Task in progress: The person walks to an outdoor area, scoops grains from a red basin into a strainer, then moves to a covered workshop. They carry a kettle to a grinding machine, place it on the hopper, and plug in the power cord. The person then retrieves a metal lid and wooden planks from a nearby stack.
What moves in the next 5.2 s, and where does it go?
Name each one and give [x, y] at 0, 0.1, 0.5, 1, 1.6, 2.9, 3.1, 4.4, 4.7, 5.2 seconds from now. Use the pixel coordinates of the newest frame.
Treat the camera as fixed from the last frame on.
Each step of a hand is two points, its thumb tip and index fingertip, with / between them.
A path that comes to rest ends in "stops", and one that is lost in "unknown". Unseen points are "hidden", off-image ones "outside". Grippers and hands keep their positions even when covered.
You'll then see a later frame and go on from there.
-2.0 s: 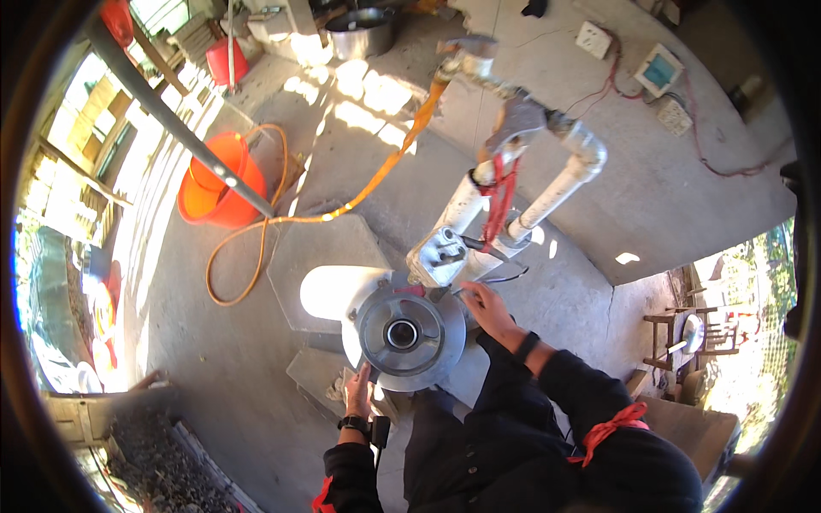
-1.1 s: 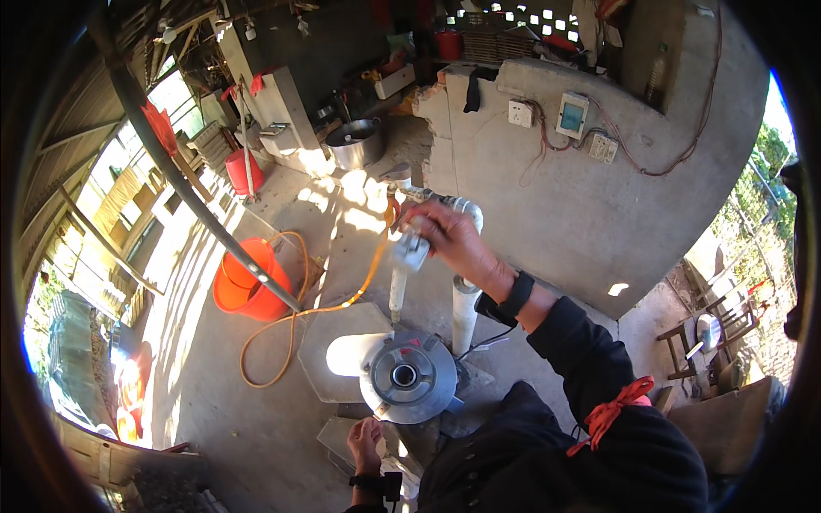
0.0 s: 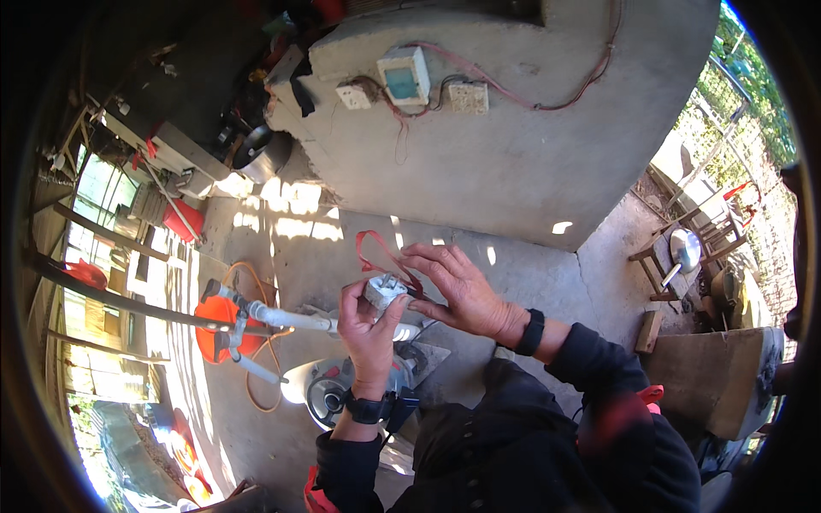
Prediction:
white power plug with black cord: [384, 291] [398, 274] [418, 227] [434, 154] [457, 123] [464, 108] [464, 107] stops
left hand: [402, 301]/[376, 282] [415, 283]/[389, 265] [437, 227]/[416, 218] [445, 160]/[430, 150] [464, 130]/[449, 127] [468, 123]/[454, 119] [467, 123]/[455, 119] [460, 121]/[457, 121] stops
right hand: [421, 306]/[408, 261] [431, 286]/[429, 241] [448, 268]/[452, 257] [536, 263]/[545, 237] [616, 330]/[624, 318] [617, 331]/[621, 327] [615, 330]/[619, 326] [614, 322]/[619, 318] [614, 312]/[618, 309] [619, 290]/[624, 285]

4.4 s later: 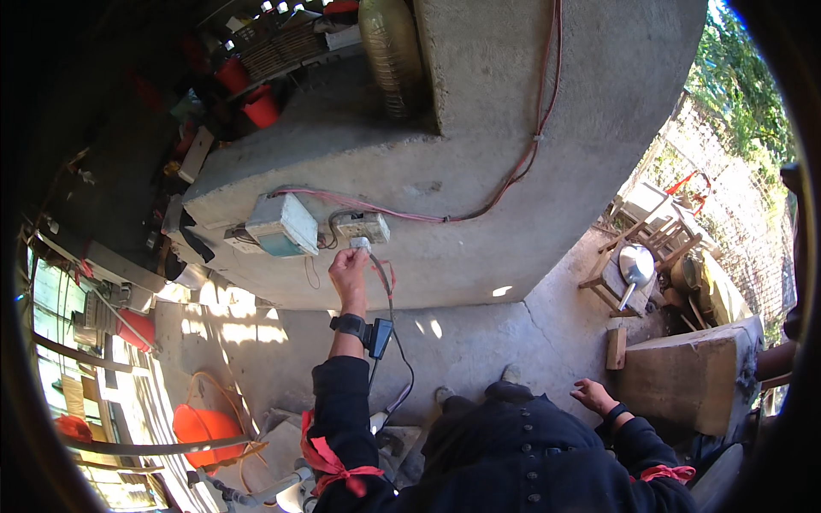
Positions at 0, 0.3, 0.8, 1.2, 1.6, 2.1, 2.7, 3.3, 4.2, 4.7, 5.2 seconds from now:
white power plug with black cord: [361, 245] [360, 245] [360, 244] [382, 237] [382, 237] hidden hidden hidden hidden hidden hidden
left hand: [362, 251]/[359, 251] [362, 249]/[359, 251] [363, 249]/[361, 252] [374, 274]/[374, 280] [439, 381]/[438, 382] [514, 350]/[509, 353] [634, 277]/[632, 268] [675, 222]/[673, 212] [667, 222]/[664, 217] [658, 218]/[656, 213] [670, 211]/[668, 209]
right hand: [572, 395]/[577, 386] [569, 387]/[574, 378] [571, 370]/[576, 359] [568, 379]/[572, 368] [555, 441]/[560, 437] [586, 451]/[581, 456] [555, 457]/[548, 461] [653, 380]/[649, 384] [652, 332]/[647, 338] [645, 323]/[641, 330] [618, 311]/[619, 324]

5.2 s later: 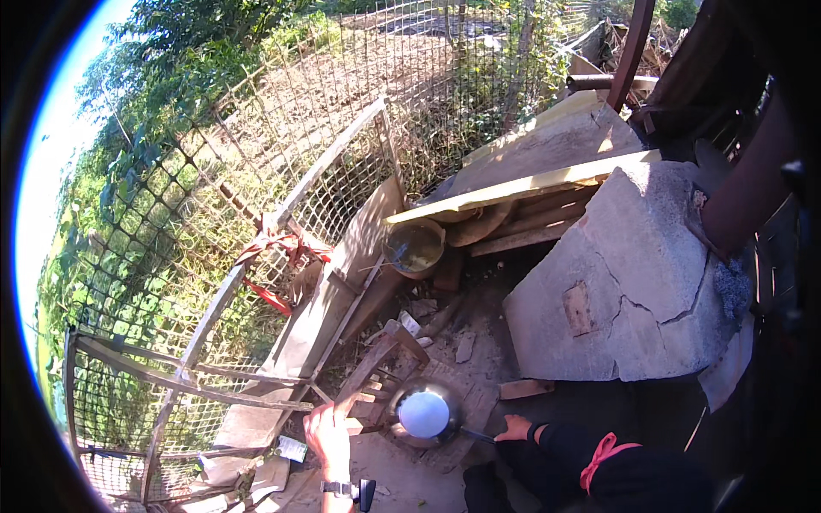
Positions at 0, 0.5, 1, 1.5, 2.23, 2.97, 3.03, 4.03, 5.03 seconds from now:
shiny steel water ladle: [425, 414] [424, 414] [449, 422] [583, 464] [679, 498] outside outside [686, 460] [701, 402]
small wooden chair: [395, 404] [394, 403] [398, 399] [445, 420] [489, 447] [615, 413] [615, 412] [634, 417] [617, 421]
left hand: [338, 411]/[332, 407] [338, 412]/[331, 406] [359, 427]/[346, 423] [424, 468]/[405, 458] [501, 493]/[503, 488] [622, 448]/[620, 446] [624, 442]/[623, 441] [640, 457]/[636, 454] [619, 472]/[600, 463]
right hand: [494, 440]/[506, 421] [474, 444]/[492, 427] [502, 452]/[504, 441] [605, 491]/[608, 480] outside outside outside [673, 505]/[671, 505] [706, 450]/[709, 444]

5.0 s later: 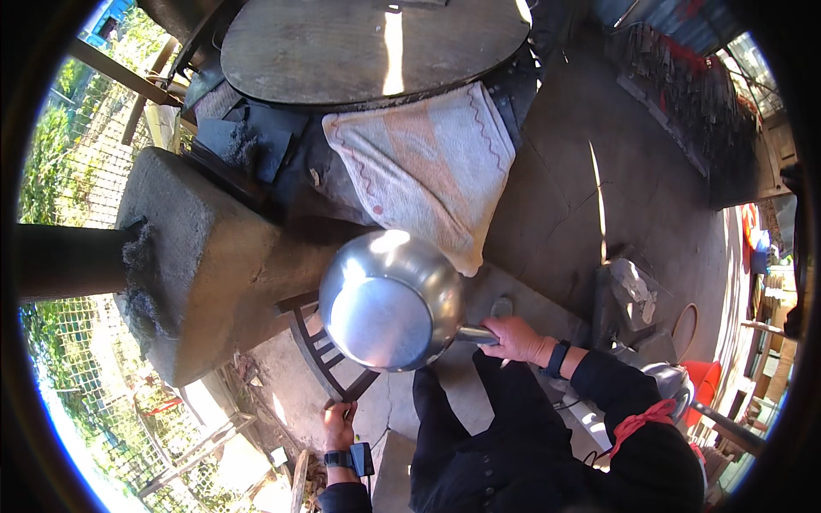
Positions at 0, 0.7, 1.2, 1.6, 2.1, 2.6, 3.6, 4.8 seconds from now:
shiny steel water ladle: [391, 301] [416, 165] [412, 176] [406, 167] [406, 167] hidden hidden hidden
small wooden chair: [331, 349] [391, 321] stops
left hand: [345, 406]/[334, 396] [393, 434]/[395, 433] [410, 389]/[416, 382] [433, 346]/[435, 348] [525, 252]/[521, 260] [602, 163]/[597, 172] [690, 143]/[687, 144] [753, 255]/[750, 253]
right hand: [481, 346]/[487, 331] [531, 231]/[529, 257] [514, 194]/[518, 213] [589, 194]/[575, 200] [651, 215]/[649, 226] [673, 205]/[669, 212] [695, 254]/[690, 258] [715, 287]/[713, 287]

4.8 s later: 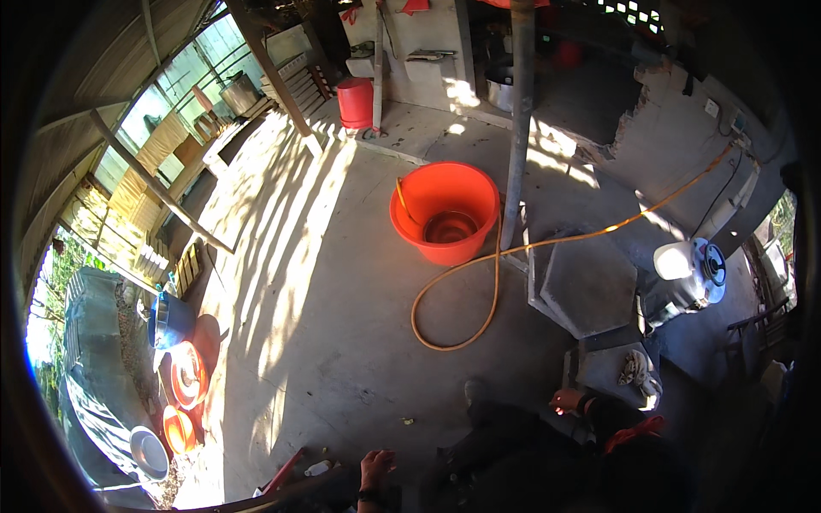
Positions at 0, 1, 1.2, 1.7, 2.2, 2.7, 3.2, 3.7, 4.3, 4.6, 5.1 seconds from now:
left hand: [382, 452]/[387, 454] [280, 249]/[284, 252] [279, 220]/[282, 223] [269, 205]/[270, 207] [288, 132]/[289, 134] [285, 124]/[287, 127] [280, 122]/[282, 125] [284, 119]/[285, 121] [269, 125]/[271, 127] [250, 135]/[252, 137] [228, 145]/[230, 146]
right hand: [554, 407]/[558, 407] [411, 272]/[414, 276] [386, 217]/[388, 222] [355, 149]/[357, 151] [363, 140]/[363, 144] [351, 99]/[353, 100] [335, 98]/[336, 100] [338, 97]/[340, 99] [302, 106]/[306, 109] [272, 115]/[275, 117] [261, 121]/[264, 122]

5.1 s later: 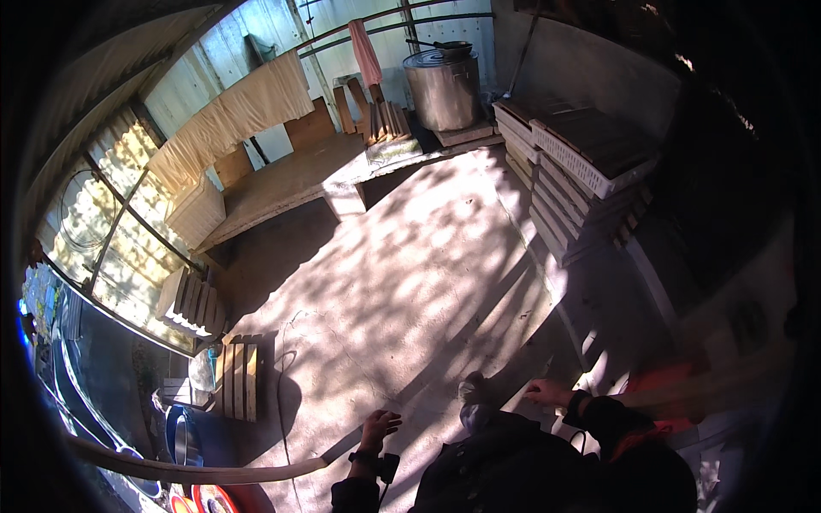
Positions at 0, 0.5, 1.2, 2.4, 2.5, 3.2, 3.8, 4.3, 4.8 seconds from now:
steel bowl with scoop and spatula: [454, 50] [454, 50] [454, 50] [454, 50] [454, 50] [455, 48] [466, 42] [571, 92] [609, 132]
left hand: [390, 415]/[395, 415] [332, 382]/[337, 384] [322, 220]/[324, 224] [376, 78]/[379, 82] [378, 74]/[381, 78] [402, 56]/[403, 57] [405, 62]/[405, 67] [403, 66]/[403, 72] [398, 61]/[396, 66]
right hand: [523, 397]/[526, 395] [442, 287]/[447, 290] [424, 199]/[429, 207] [458, 67]/[468, 73] [460, 66]/[471, 72] [456, 52]/[454, 56] [469, 47]/[464, 49] [559, 109]/[561, 112] [598, 150]/[602, 155]

